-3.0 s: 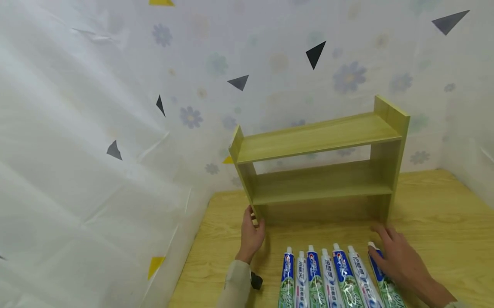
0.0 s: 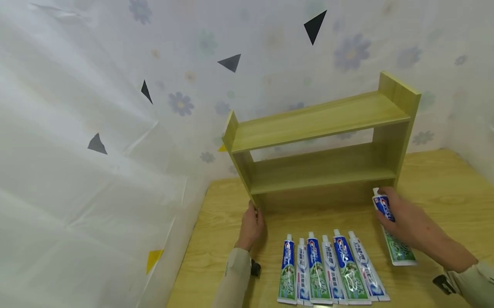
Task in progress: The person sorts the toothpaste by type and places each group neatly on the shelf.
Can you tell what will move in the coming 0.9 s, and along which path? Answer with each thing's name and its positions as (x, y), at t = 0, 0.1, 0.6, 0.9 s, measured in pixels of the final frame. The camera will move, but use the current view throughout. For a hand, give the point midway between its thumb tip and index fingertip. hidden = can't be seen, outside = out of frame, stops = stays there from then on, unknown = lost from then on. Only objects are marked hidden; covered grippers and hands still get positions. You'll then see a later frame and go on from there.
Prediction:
blue and green toothpaste tube: (392, 228) (391, 223) (388, 214) hidden
right hand: (379, 202) (378, 197) (375, 186) unknown

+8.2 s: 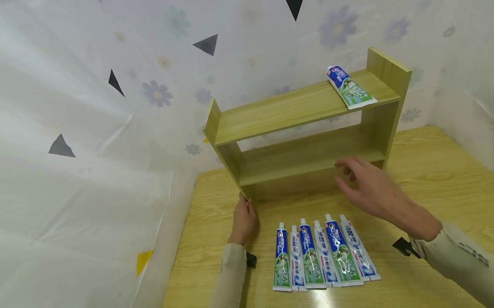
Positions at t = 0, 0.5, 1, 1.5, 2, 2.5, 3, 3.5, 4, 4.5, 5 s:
white toothpaste tube: (359, 249) (359, 249) (359, 249) (359, 249) (363, 248) (364, 247) (366, 241) (364, 206) (361, 174) (355, 156) (352, 152)
right hand: (339, 174) (339, 207) (345, 223) (345, 230) (347, 230) (348, 230) (351, 223) (351, 188) (350, 157) (344, 140) (341, 137)

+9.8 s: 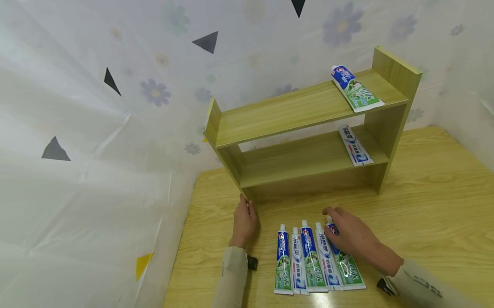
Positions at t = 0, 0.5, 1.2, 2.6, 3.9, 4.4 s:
blue and green toothpaste tube: (343, 255) (344, 254) (346, 254) (353, 245) (347, 201) (342, 182)
right hand: (325, 222) (329, 228) (334, 231) (336, 220) (333, 178) (330, 162)

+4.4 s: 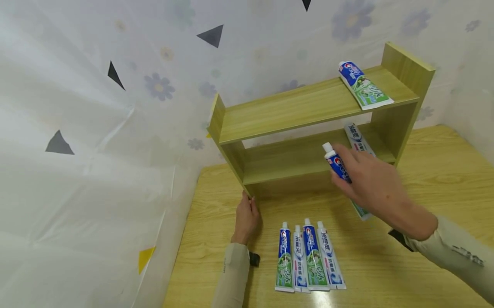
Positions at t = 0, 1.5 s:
blue and green toothpaste tube: (347, 181) (329, 126)
right hand: (335, 161) (317, 101)

